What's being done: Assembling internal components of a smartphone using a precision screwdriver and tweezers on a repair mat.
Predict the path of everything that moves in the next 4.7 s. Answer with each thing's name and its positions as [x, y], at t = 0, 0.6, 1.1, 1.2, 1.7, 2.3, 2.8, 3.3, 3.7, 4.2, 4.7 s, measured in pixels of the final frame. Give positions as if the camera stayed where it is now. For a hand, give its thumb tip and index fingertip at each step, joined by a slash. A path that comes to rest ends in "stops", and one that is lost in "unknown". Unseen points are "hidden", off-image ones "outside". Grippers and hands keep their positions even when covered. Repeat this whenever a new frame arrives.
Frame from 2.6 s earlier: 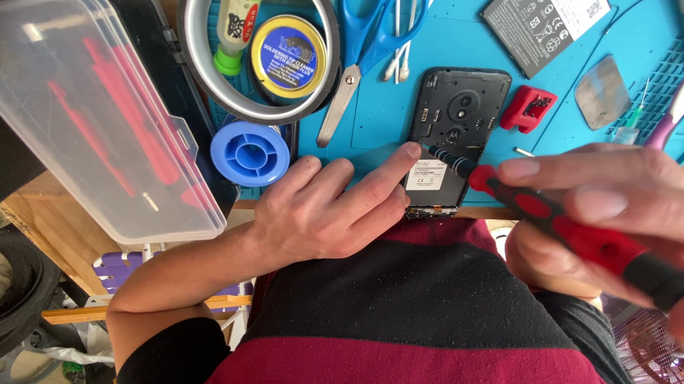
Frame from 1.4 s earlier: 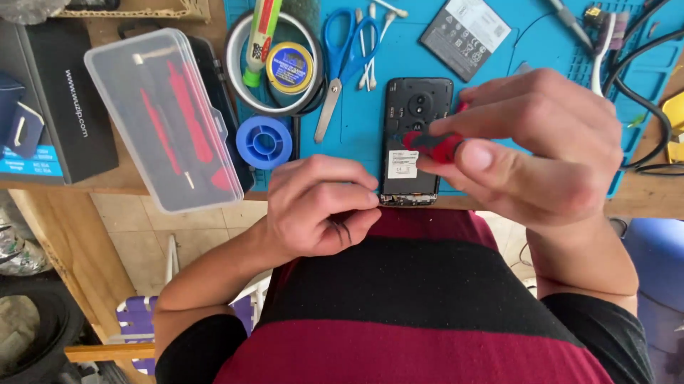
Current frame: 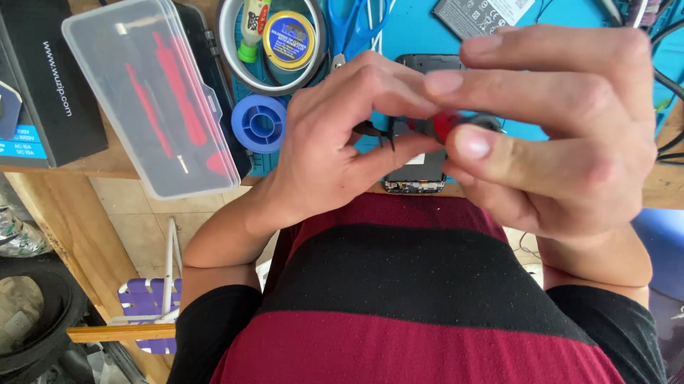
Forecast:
red and black precision screwdriver: [447, 127] [454, 125] [456, 132] [448, 133] [463, 134] [457, 125] [462, 129] [437, 141] [446, 122] [448, 136] [453, 142]
black curved tweezers: [369, 130] [375, 130] [363, 139] [363, 135] [375, 138] [370, 127] [375, 137] [381, 151] [369, 138] [378, 140] [366, 140]
left hand: [438, 139]/[427, 108] [444, 143]/[444, 103] [438, 150]/[437, 111] [434, 145]/[435, 112] [438, 153]/[447, 109] [442, 141]/[435, 107] [443, 139]/[445, 105] [417, 128]/[437, 112] [431, 139]/[421, 111] [442, 136]/[427, 114] [435, 141]/[444, 103]
right hand: [462, 157]/[463, 130] [455, 171]/[486, 130] [447, 184]/[495, 162] [475, 156]/[485, 147] [450, 184]/[492, 157] [460, 167]/[492, 139] [432, 168]/[508, 157] [458, 161]/[458, 154] [470, 162]/[474, 135] [440, 176]/[470, 159] [454, 148]/[468, 145]

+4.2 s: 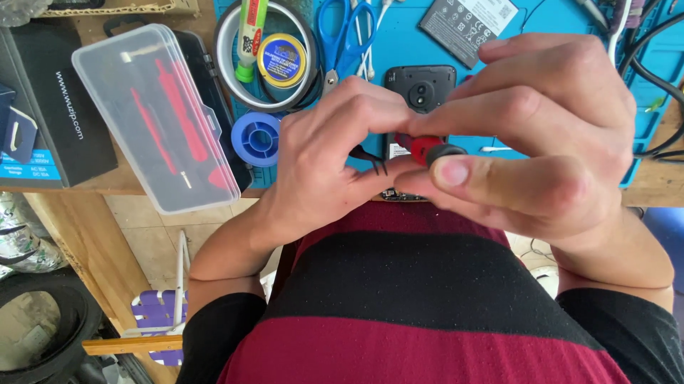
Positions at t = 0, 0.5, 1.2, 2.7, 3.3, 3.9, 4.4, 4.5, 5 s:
red and black precision screwdriver: [425, 149] [431, 154] [437, 147] [438, 140] [420, 163] [422, 149] [494, 136] [583, 101] [617, 19]
black curved tweezers: [362, 155] [351, 155] [355, 157] [345, 154] [346, 166] [355, 165] [344, 147] [356, 138] [424, 122]
left hand: [422, 149]/[408, 129] [415, 153]/[423, 118] [424, 156]/[426, 120] [421, 156]/[419, 112] [404, 153]/[411, 134] [408, 146]/[401, 132] [388, 118]/[417, 97] [403, 112]/[416, 90] [442, 113]/[451, 77]
right hand: [418, 187]/[442, 171] [431, 160]/[444, 158] [438, 173]/[464, 162] [443, 168]/[464, 148] [417, 183]/[426, 183] [428, 174]/[433, 168] [510, 164]/[585, 161] [585, 119]/[635, 80] [612, 48]/outside

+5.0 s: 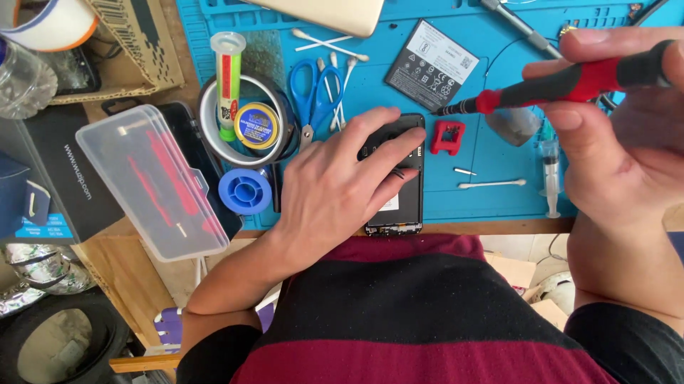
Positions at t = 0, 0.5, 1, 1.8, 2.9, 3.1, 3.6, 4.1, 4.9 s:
red and black precision screwdriver: [561, 85] [543, 95] [539, 103] [537, 110] [465, 137] [471, 146] [476, 143] [477, 140] [606, 167]
black curved tweezers: [397, 172] [398, 170] [398, 171] [398, 171] [379, 171] [404, 162] [403, 158] [415, 158] [412, 173]
left hand: [414, 162]/[418, 131] [416, 159]/[419, 130] [414, 157]/[418, 131] [411, 158]/[418, 132] [444, 159]/[436, 125] [477, 151]/[449, 130] [459, 144]/[476, 120] [467, 145]/[457, 135] [473, 155]/[478, 151]
right hand: [564, 107]/[633, 55] [550, 122]/[641, 63] [543, 131]/[633, 79] [544, 137]/[631, 91] [480, 148]/[497, 142] [483, 170]/[500, 147] [488, 160]/[507, 144] [495, 161]/[506, 150] outside/[627, 148]

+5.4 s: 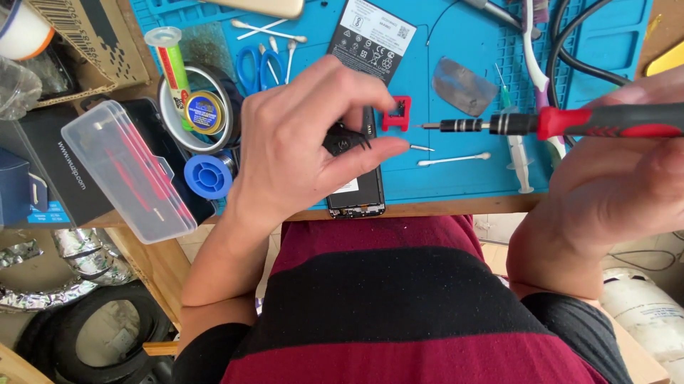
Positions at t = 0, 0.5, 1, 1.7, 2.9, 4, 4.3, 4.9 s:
red and black precision screwdriver: [588, 122] [593, 131] [579, 139] [575, 146] [573, 151] [554, 177] stops
black curved tweezers: [345, 132] [362, 108] [366, 115] [367, 115] [369, 119] [385, 151] stops
left hand: [403, 136]/[382, 105] [360, 107]/[359, 98] [354, 114]/[359, 107] [359, 113]/[362, 103] [351, 118]/[359, 111] [367, 140]/[377, 140] stops
right hand: [679, 148]/[627, 123] [675, 192]/[630, 138] [656, 208]/[620, 138] [658, 216]/[612, 147] [661, 208]/[611, 149] [642, 225]/[564, 170] [644, 221]/[567, 178] [652, 222]/[638, 141]

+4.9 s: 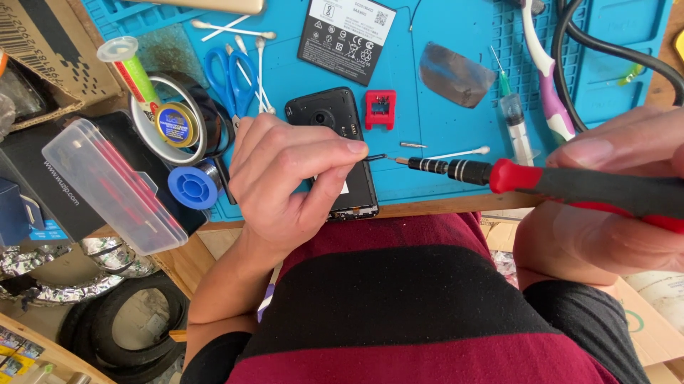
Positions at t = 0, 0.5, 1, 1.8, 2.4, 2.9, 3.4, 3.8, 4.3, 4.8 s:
red and black precision screwdriver: [564, 182] [563, 182] [559, 184] hidden hidden [384, 188] [260, 219] [375, 186] [444, 160] [468, 157]
black curved tweezers: [368, 158] [368, 159] [368, 159] [252, 167] outside [30, 248] [55, 258] [108, 256] [185, 242] [188, 221]
left hand: [347, 146]/[358, 147] [348, 147]/[359, 148] [346, 148]/[357, 149] [243, 178]/[244, 151] outside [18, 265]/[29, 225] [45, 266]/[49, 227] [134, 244]/[123, 226] [203, 252]/[234, 234] [201, 231]/[227, 218]
right hand: [679, 240]/[666, 140] [667, 240]/[656, 143] [625, 195]/[583, 146] unknown

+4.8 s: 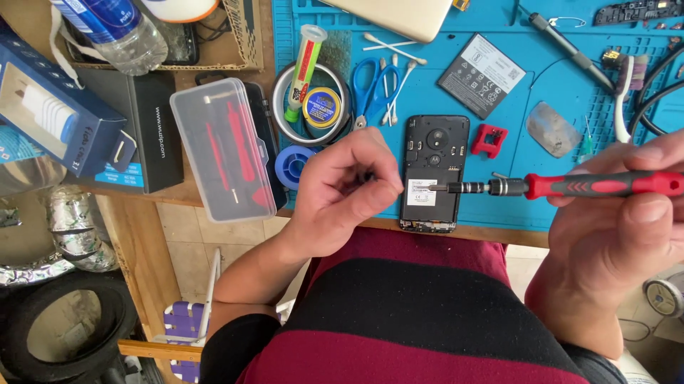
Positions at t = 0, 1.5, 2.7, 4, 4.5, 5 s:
red and black precision screwdriver: [572, 186] [513, 235] [544, 231] [560, 217] [590, 178] [510, 124]
black curved tweezers: [366, 177] [343, 145] [357, 158] [342, 177] [401, 197] [413, 192]
tiny screw: hidden hidden [401, 172] [415, 173] hidden hidden
left hand: [390, 184]/[393, 184] [373, 154]/[388, 156] [393, 169]/[391, 161] [367, 189]/[375, 165] [410, 184]/[396, 192] [414, 173]/[392, 189]
right hand: [648, 220]/[636, 183] [536, 247]/[582, 234] [617, 291]/[613, 231] [631, 252]/[601, 195] [646, 215]/[620, 172] [511, 145]/[518, 80]

